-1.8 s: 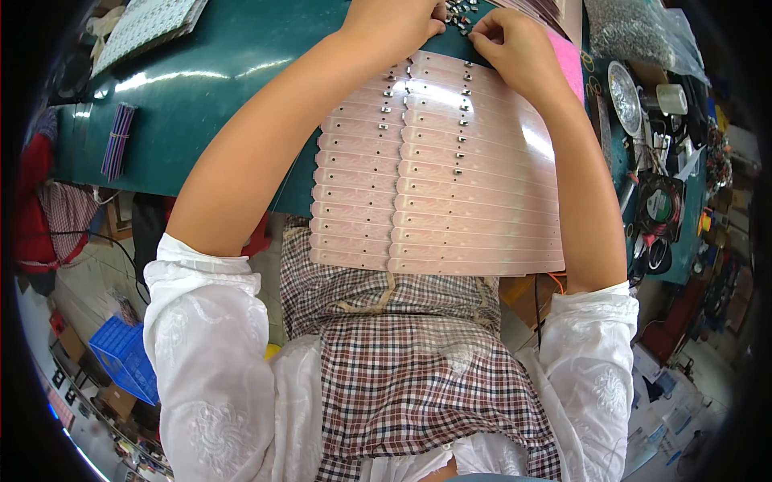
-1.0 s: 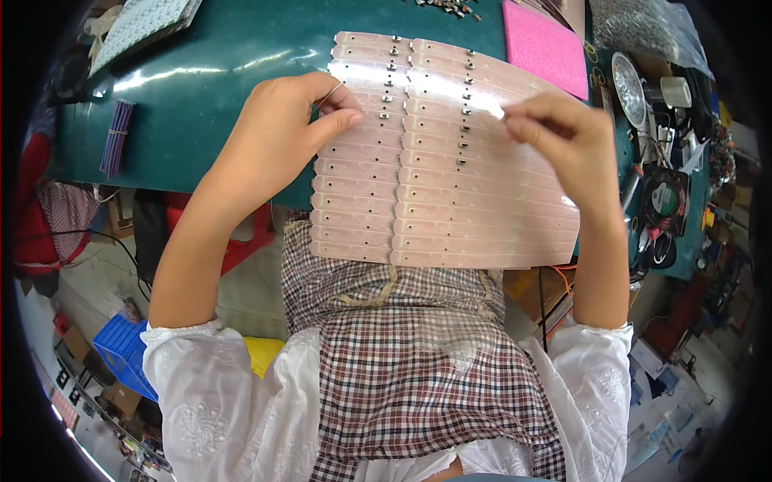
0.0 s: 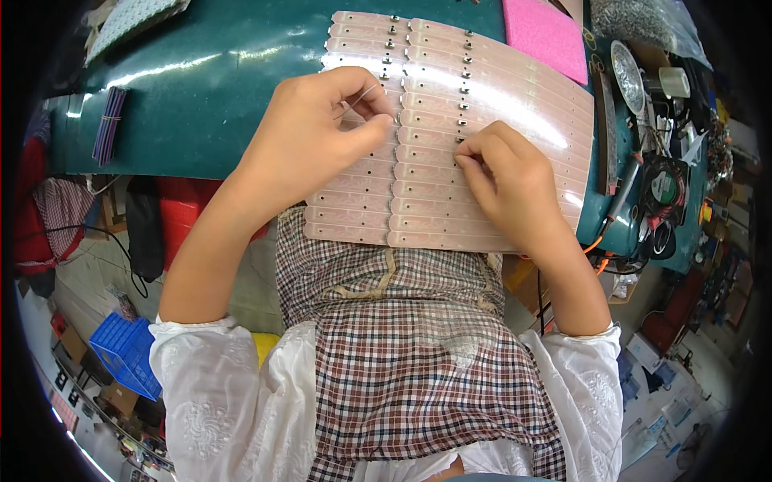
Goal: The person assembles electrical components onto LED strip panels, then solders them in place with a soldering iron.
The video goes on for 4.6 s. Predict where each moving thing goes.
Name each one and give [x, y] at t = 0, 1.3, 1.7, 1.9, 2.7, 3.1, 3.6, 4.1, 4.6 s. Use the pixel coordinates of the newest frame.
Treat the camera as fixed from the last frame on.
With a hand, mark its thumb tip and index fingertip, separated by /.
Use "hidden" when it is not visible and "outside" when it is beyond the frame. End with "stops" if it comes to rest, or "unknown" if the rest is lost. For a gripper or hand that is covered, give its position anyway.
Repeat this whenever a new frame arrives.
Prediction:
small silver capacitor: hidden hidden hidden [516, 47] [458, 186] [452, 183] hidden hidden hidden
thin solder wire: [358, 100] hidden hidden hidden hidden hidden hidden [440, 183] hidden
left hand: [380, 124]/[380, 116] [444, 167]/[438, 158] [442, 176]/[439, 167] [432, 180]/[436, 174] [466, 2]/outside [465, 8]/[458, 3] [418, 130]/[408, 116] [436, 199]/[427, 189] [439, 202]/[431, 191]
right hand: [466, 161]/[469, 155] [477, 0]/outside [503, 11]/[502, 3] [525, 40]/[521, 28] [470, 188]/[474, 182] [460, 185]/[466, 180] [459, 197]/[464, 188] [489, 162]/[493, 155] outside

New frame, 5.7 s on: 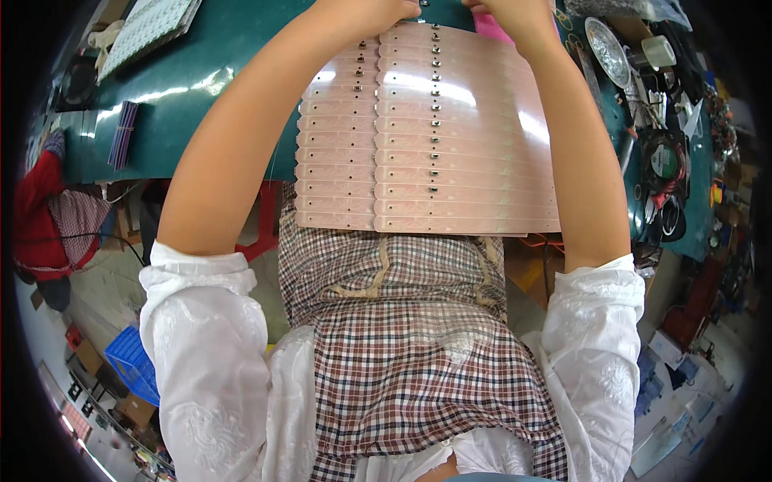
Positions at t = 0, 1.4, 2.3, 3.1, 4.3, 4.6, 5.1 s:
small silver capacitor: hidden hidden hidden hidden hidden [403, 52] [368, 100]
left hand: [410, 9]/[402, 6] [410, 1]/outside [405, 196]/[403, 186] [420, 215]/[416, 208] [416, 223]/[412, 213] [320, 9]/[311, 3] outside
right hand: outside [445, 205]/[450, 201] [441, 209]/[448, 202] [453, 4]/[452, 0] [435, 12]/[430, 6] [413, 49]/[402, 36] [382, 101]/[388, 98]

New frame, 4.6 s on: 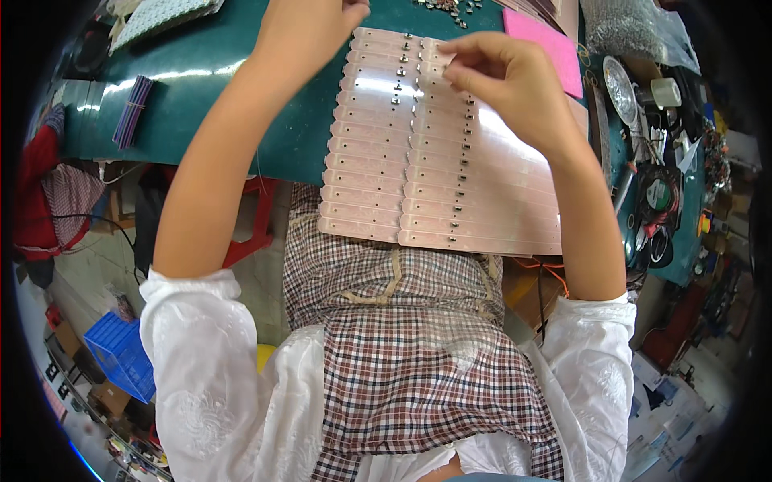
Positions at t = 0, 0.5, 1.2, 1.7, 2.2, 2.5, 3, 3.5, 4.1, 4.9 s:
small silver capacitor: [445, 72] [402, 112] [395, 113] hidden hidden hidden hidden hidden [396, 115] [396, 115]
small silver capacitor: hidden hidden hidden hidden hidden hidden hidden [459, 63] [399, 155] [391, 146]
left hand: [363, 13]/[355, 6] outside [343, 20]/[341, 24] [373, 119]/[369, 110] [390, 126]/[385, 117] [391, 126]/[386, 117] [394, 129]/[386, 120] [383, 137]/[382, 130] [374, 4]/outside [355, 18]/[348, 18]
right hand: [453, 70]/[443, 55] [414, 115]/[419, 113] [411, 115]/[419, 112] [419, 128]/[417, 116] [482, 19]/[483, 14] [477, 20]/[480, 20] [486, 19]/[486, 15] [469, 64]/[464, 56] [417, 158]/[413, 148] [409, 154]/[405, 147]

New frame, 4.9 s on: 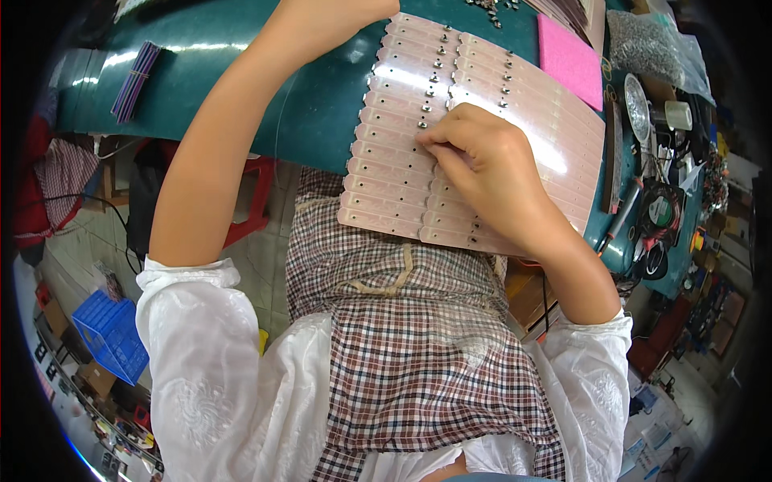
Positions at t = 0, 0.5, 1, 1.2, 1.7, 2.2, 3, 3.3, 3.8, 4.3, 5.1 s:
small silver capacitor: hidden hidden hidden hidden hidden hidden hidden hidden hidden [430, 174] [414, 169]
left hand: [388, 2]/[380, 1] [387, 90]/[378, 84] [387, 129]/[382, 121] [388, 141]/[382, 131] [389, 144]/[381, 135] [396, 157]/[391, 145] [409, 151]/[403, 141] [400, 163]/[400, 154] [413, 107]/[400, 91] [480, 15]/[477, 13] [413, 20]/[399, 22]
right hand: [435, 150]/[431, 142] [433, 141]/[435, 136] [430, 135]/[435, 133] [429, 137]/[435, 134] [431, 135]/[436, 133] [425, 143]/[430, 136] [508, 23]/[509, 13] [512, 21]/[511, 11] [511, 25]/[514, 23] [447, 167]/[447, 158] [425, 168]/[431, 167]

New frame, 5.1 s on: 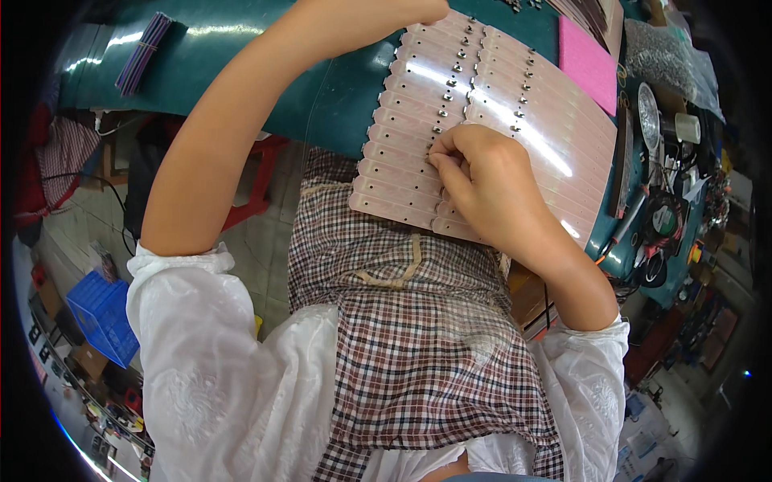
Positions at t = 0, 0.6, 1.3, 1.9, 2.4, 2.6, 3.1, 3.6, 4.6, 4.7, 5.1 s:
small silver capacitor: hidden hidden hidden hidden hidden [539, 28] [531, 82] [426, 196] [411, 189] [411, 190] hidden
left hand: [441, 8]/[424, 8] [394, 124]/[388, 110] [409, 172]/[405, 159] [410, 173]/[406, 161] [398, 181]/[400, 177] [403, 183]/[402, 174] [500, 6]/[489, 2] outside [393, 100]/[384, 87] [390, 123]/[382, 109] [398, 206]/[398, 193]
right hand: [442, 157]/[447, 157] [439, 163]/[447, 160] [503, 79]/[503, 73] [523, 3]/[530, 2] [534, 11]/[543, 14] [542, 18]/[539, 11] [535, 89]/[524, 70] [440, 200]/[443, 193] [431, 207]/[429, 196] [431, 207]/[430, 196] [488, 187]/[491, 177]

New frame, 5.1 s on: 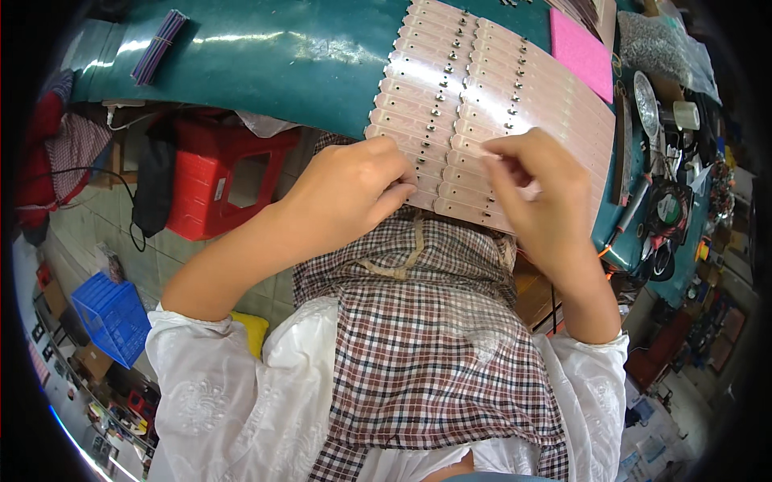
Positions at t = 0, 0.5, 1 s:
right hand: [489, 169]/[491, 159] [585, 185]/[587, 182] [593, 216]/[595, 225]

